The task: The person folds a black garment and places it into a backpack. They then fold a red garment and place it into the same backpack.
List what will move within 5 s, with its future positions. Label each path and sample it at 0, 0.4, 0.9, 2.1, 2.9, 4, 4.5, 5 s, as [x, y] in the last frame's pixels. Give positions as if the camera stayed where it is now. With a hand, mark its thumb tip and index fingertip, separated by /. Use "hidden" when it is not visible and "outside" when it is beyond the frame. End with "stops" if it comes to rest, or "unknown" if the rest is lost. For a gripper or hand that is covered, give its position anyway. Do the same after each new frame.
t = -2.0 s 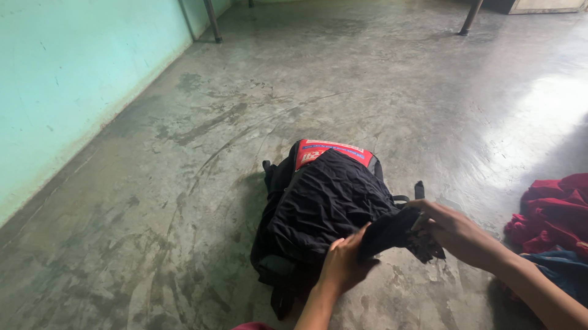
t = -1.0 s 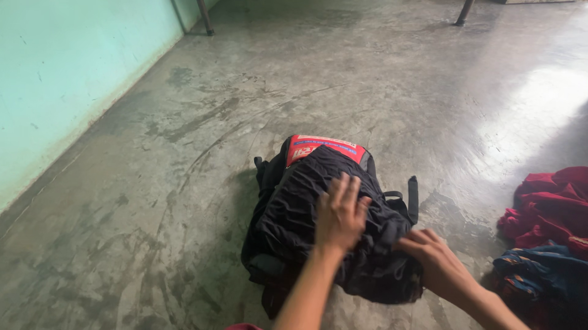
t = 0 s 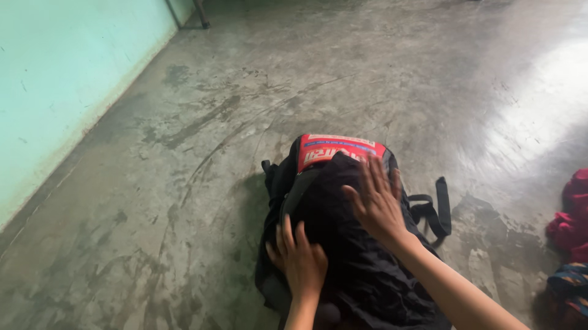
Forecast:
black garment: [354, 243] [353, 242] [386, 253] [369, 265] [367, 240] [390, 269] [399, 278] [401, 292]
left hand: [313, 241]/[300, 219] [338, 207]/[331, 182] [343, 198]/[325, 191] [333, 212]/[331, 202] [284, 214]/[281, 220] [352, 221]/[344, 210] [349, 234]/[349, 209] [372, 238]/[367, 216]
right hand: [344, 189]/[361, 158] [360, 209]/[376, 190] [337, 230]/[355, 200] [354, 208]/[347, 193] [377, 159]/[378, 154] [362, 214]/[359, 202] [375, 220]/[372, 197] [393, 228]/[386, 211]

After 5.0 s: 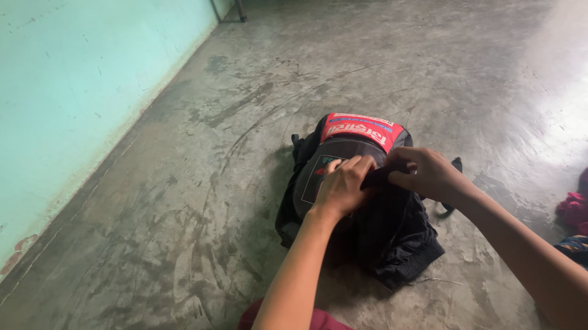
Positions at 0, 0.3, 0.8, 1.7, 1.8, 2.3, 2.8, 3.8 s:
black garment: [393, 225] [398, 219] [403, 184] [430, 150] [427, 147] [422, 136] [402, 134] [401, 129]
left hand: [374, 184]/[370, 166] [364, 182]/[361, 170] [378, 133]/[374, 121] [434, 206]/[369, 150] [421, 203]/[363, 154] [364, 166]/[363, 152] [387, 175]/[385, 143] [393, 168]/[371, 150]
right hand: [391, 176]/[387, 164] [406, 176]/[396, 158] [419, 150]/[437, 142] [415, 100]/[421, 104] [413, 96]/[422, 101] [442, 80]/[449, 87] [437, 66]/[430, 74] [453, 56]/[440, 67]

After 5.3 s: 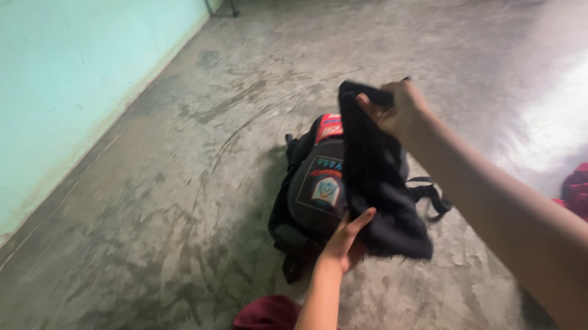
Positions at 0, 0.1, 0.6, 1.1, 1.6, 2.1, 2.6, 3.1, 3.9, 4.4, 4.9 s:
black garment: [379, 174] [373, 160] [356, 147] [344, 143] [374, 190] [373, 202] [383, 209] [386, 186] [369, 194] [369, 190] [361, 201]
left hand: [367, 210]/[366, 202] [367, 204]/[355, 197] [373, 188]/[374, 173] [368, 183]/[364, 157] [353, 201]/[352, 182] [347, 183]/[337, 183] [373, 189]/[350, 178] [364, 154]/[371, 156] [358, 182]/[353, 157] [350, 185]/[352, 162] [339, 255]/[347, 216]
right hand: [386, 83]/[378, 89] [386, 80]/[382, 87] [356, 75]/[351, 85] [352, 87]/[349, 92] [411, 202]/[410, 198] [398, 202]/[392, 208] [412, 195]/[392, 200] [417, 186]/[395, 182] [385, 178]/[406, 158] [350, 185]/[358, 164] [363, 204]/[369, 182]

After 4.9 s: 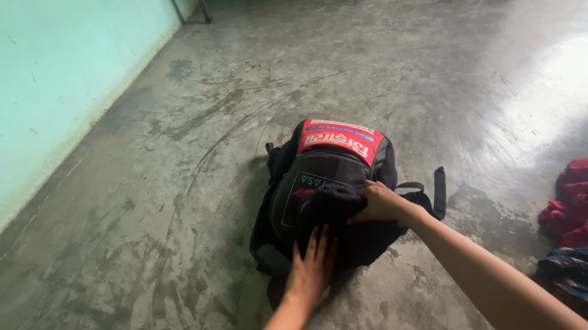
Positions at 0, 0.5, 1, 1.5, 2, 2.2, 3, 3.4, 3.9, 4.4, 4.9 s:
black garment: [351, 220] [425, 169] [353, 182] [356, 193] [379, 206] [383, 201] [358, 212] [354, 211] [348, 197] [349, 183] [345, 185]
black backpack with red panel: [322, 192] [336, 216] [345, 222] [343, 220] [350, 225] [349, 229] [354, 236] [353, 235] [349, 225] [355, 221] [353, 222]
left hand: [332, 285]/[337, 239] [383, 288]/[377, 267] [401, 315]/[396, 302] [329, 166]/[326, 162] [333, 169]/[328, 162] [337, 171]/[331, 163] [329, 166]/[330, 165] [337, 164]/[337, 167] [330, 166]/[331, 154] [333, 168]/[336, 155] [352, 203]/[339, 191]
right hand: [354, 222]/[358, 197] [425, 158]/[423, 155] [367, 213]/[341, 187] [388, 222]/[356, 185] [395, 198]/[387, 195] [381, 187]/[412, 169] [353, 216]/[348, 193] [344, 197]/[341, 180] [341, 200]/[340, 175] [340, 200]/[338, 185] [355, 208]/[345, 175]

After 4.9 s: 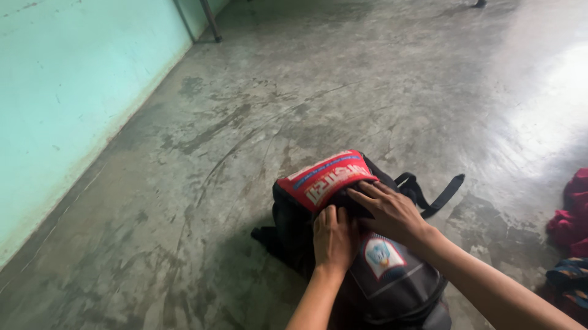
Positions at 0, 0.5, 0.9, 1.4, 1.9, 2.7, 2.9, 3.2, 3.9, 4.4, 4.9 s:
black garment: [349, 202] [341, 188] [341, 191] [334, 203] [336, 176] hidden hidden hidden hidden hidden hidden
black backpack with red panel: [358, 238] [359, 240] [363, 240] [356, 247] [355, 242] [349, 229] [346, 233] [354, 234] [348, 236] [348, 250] [349, 250]
left hand: [357, 219]/[343, 207] [363, 225]/[332, 204] [369, 237]/[354, 217] [362, 246]/[348, 229] [340, 190]/[329, 179] [357, 197]/[349, 171] [353, 197]/[348, 171] [358, 190]/[355, 168] [349, 207]/[342, 189] [348, 204]/[346, 195] [347, 216]/[341, 191]
right hand: [360, 224]/[349, 192] [353, 189]/[347, 173] [350, 190]/[339, 182] [343, 202]/[333, 189] [346, 184]/[347, 183] [346, 196]/[348, 172] [345, 197]/[354, 174] [367, 205]/[368, 188] [361, 211]/[362, 192] [361, 213]/[358, 197] [384, 228]/[378, 197]

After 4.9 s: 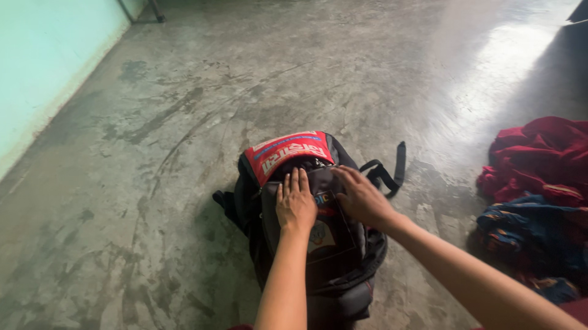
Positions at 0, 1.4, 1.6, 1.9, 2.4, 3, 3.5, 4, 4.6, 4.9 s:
black backpack with red panel: [311, 220] [316, 216] [295, 247] stops
red garment: [537, 160] [550, 165] [484, 165] [394, 182] [373, 239] [355, 212] [347, 209] [355, 237] [386, 201] [395, 185]
left hand: [307, 191]/[300, 168] [337, 216]/[315, 181] [268, 124]/[287, 112] [228, 127]/[247, 126] [323, 208]/[329, 202] [322, 233]/[308, 228] [311, 195]/[298, 190] [336, 181]/[325, 181] [264, 240]/[246, 234] [297, 203]/[264, 163]
right hand: [340, 197]/[334, 169] [377, 136]/[372, 125] [376, 178]/[393, 136] [397, 164]/[392, 159] [358, 193]/[338, 188] [399, 164]/[382, 154] [395, 141]/[385, 141] [352, 192]/[345, 150] [441, 110]/[432, 101] [419, 182]/[417, 172]

